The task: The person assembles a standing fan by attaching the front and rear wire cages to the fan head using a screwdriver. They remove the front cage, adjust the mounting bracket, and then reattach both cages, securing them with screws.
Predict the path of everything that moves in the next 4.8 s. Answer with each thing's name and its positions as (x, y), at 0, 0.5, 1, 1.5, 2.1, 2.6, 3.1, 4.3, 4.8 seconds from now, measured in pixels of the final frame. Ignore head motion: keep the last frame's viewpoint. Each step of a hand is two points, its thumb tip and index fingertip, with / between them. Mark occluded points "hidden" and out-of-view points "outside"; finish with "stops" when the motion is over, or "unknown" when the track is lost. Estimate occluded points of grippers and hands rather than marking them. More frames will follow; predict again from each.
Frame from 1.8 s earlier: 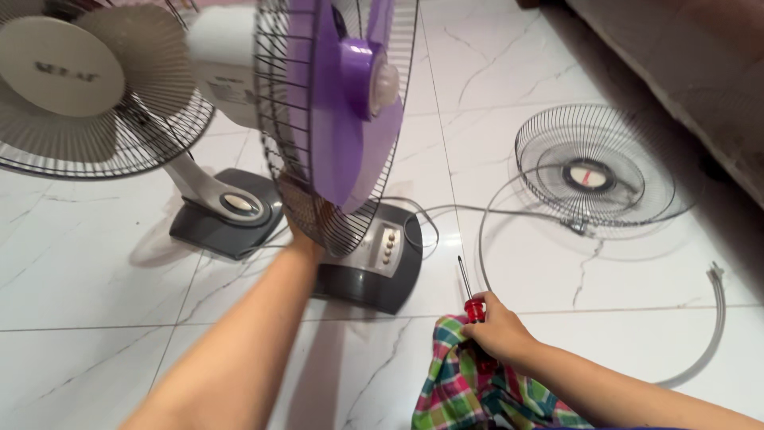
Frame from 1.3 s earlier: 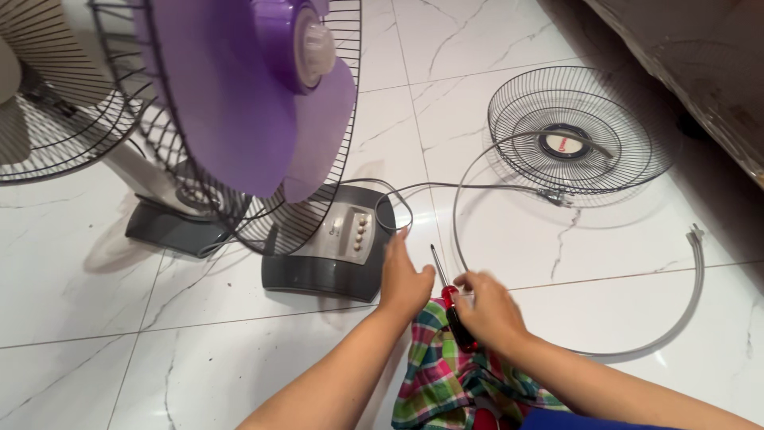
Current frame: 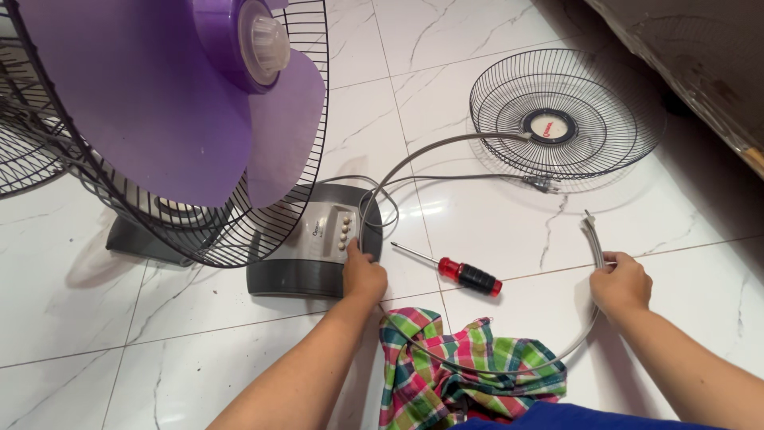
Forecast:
gray plastic cage rim ring: (460, 367) (469, 390) (464, 415) (342, 281) (306, 270) (245, 314) (229, 322) (206, 346) (192, 425)
front wire fan cage: (555, 122) (555, 122) (555, 122) (555, 122) (538, 190) (520, 214) (516, 209) (549, 151) (486, 29)
left hand: (375, 264)/(354, 237) (502, 205)/(496, 191) (487, 199)/(484, 200) (446, 195)/(450, 197) (432, 210)/(435, 213) (414, 237)/(419, 237) (402, 253)/(407, 255) (436, 245)/(413, 235) (641, 64)/(565, 48)
right hand: (605, 270)/(603, 259) (569, 252)/(567, 229) (532, 259)/(526, 234) (569, 191)/(601, 161) (532, 297)/(534, 270) (563, 287)/(615, 280) (556, 278)/(557, 276) (596, 238)/(627, 199) (620, 138)/(660, 71)

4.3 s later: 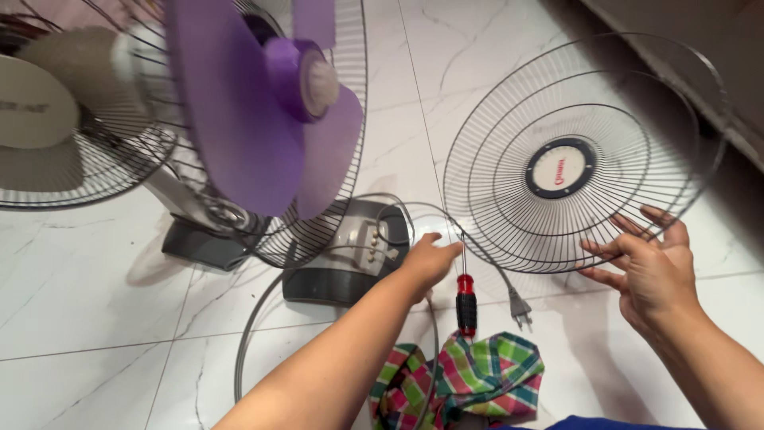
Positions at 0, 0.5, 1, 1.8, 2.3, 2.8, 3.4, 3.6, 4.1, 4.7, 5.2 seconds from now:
gray plastic cage rim ring: (247, 332) (221, 403) stops
front wire fan cage: (567, 162) (505, 62) (456, 117) (504, 190) (564, 236) (530, 231) stops
left hand: (459, 248)/(437, 239) (634, 95)/(578, 73) (575, 133)/(570, 4) (475, 280)/(462, 228) (428, 317)/(419, 290) (365, 321)/(375, 310) (141, 390)/(93, 389) (120, 403)/(56, 395) (133, 407)/(77, 401) (143, 404)/(78, 398) (152, 396)/(73, 399)
right hand: (613, 245)/(646, 209) (623, 154)/(662, 95) (569, 183)/(587, 88) (543, 112)/(535, 114) (518, 251)/(525, 241) (386, 340)/(379, 305) (135, 288)/(134, 285) (143, 264)/(138, 260) (157, 264)/(149, 246) (135, 296)/(142, 294) (234, 371)/(233, 373)

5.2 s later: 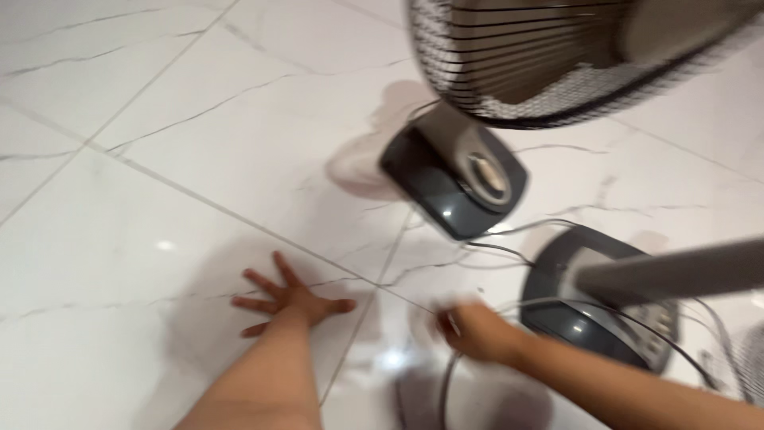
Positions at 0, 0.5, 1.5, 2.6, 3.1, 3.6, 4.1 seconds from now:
gray plastic cage rim ring: (449, 376) (449, 376) (449, 376) (493, 386) (442, 347) (435, 386) outside
left hand: (357, 304)/(272, 252) (334, 283)/(262, 236) (666, 406)/(671, 403) outside outside/(739, 412) outside outside
right hand: (448, 334)/(442, 334) outside outside outside (741, 397)/(730, 382) (714, 378)/(695, 344) outside

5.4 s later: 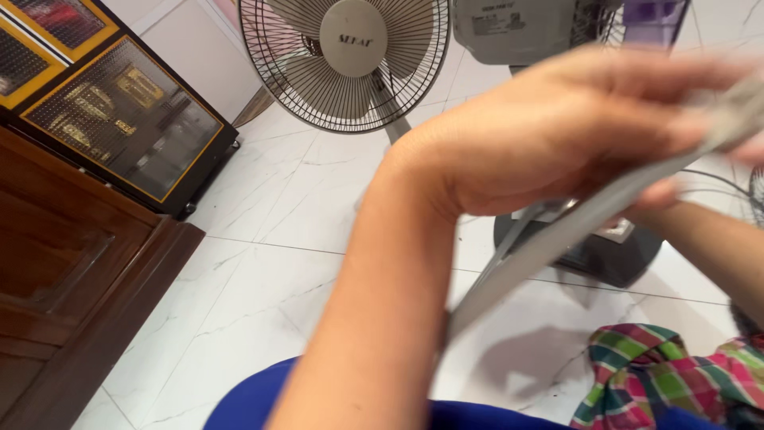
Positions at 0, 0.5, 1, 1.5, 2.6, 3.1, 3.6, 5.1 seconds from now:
gray plastic cage rim ring: (525, 263) (584, 343) outside outside outside outside outside (692, 349)
left hand: (660, 162)/(736, 128) (538, 187)/(537, 161) (496, 118)/(491, 92) (478, 123)/(477, 106) (492, 131)/(489, 119) (501, 138)/(474, 122) (468, 142)/(489, 114) (482, 156)/(500, 153)
right hand: (568, 167)/(575, 166) (702, 192)/(709, 195) (587, 115)/(628, 112) (568, 105)/(606, 105) (558, 125)/(609, 116) (559, 128)/(602, 117) (562, 128)/(590, 114) (563, 101)/(564, 97)

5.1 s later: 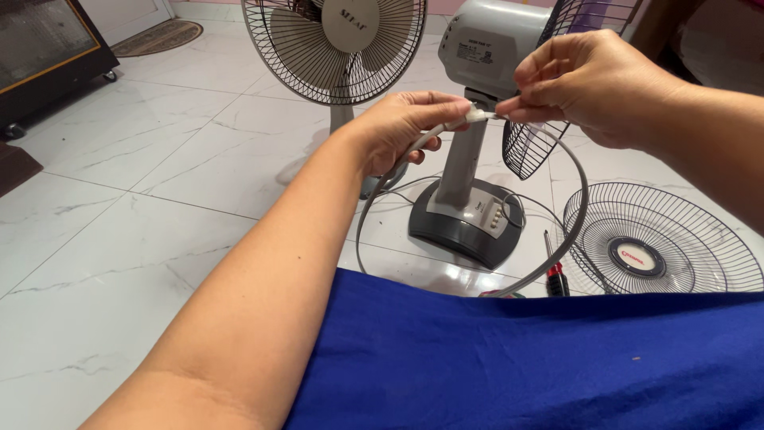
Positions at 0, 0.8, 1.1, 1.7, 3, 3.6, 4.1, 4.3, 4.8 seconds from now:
gray plastic cage rim ring: (531, 277) (488, 280) (496, 277) (493, 292) (451, 270) (455, 270) (452, 277) (452, 277) (452, 284)
small metal fastener: (497, 116) (478, 93) (472, 107) (464, 101) (461, 94) stops
left hand: (466, 105)/(465, 115) (460, 119)/(460, 121) (460, 113)/(459, 115) (455, 107)/(454, 110) (455, 104)/(455, 99) stops
right hand: (523, 83)/(523, 82) (482, 82)/(481, 75) (483, 103)/(485, 87) (468, 99)/(474, 88) (469, 102)/(470, 98) (471, 97)/(467, 94) (477, 91)/(470, 95) stops

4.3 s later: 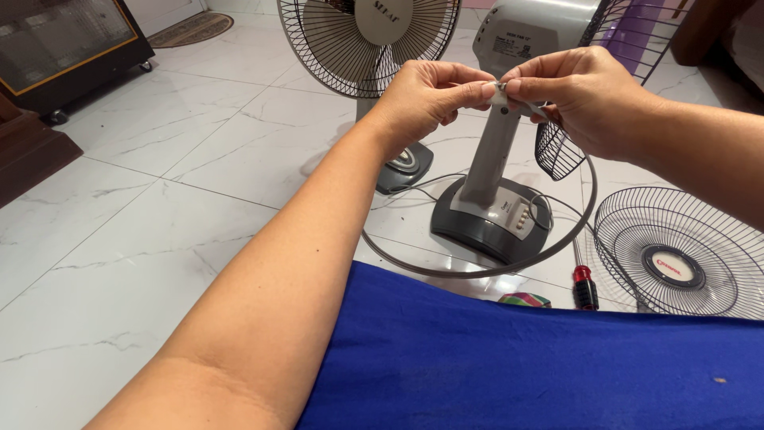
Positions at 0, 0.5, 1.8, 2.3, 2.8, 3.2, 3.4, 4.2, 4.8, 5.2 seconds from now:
gray plastic cage rim ring: (477, 274) (477, 281) (465, 266) (467, 259) (474, 263) (477, 262) stops
right hand: (513, 86)/(505, 90) (509, 84)/(503, 90) (503, 85)/(504, 85) (511, 76)/(509, 73) (511, 79)/(507, 83) (511, 74)/(511, 85) (511, 64)/(504, 77) (516, 80)/(517, 72) (517, 80)/(520, 80) (515, 85)/(521, 82)

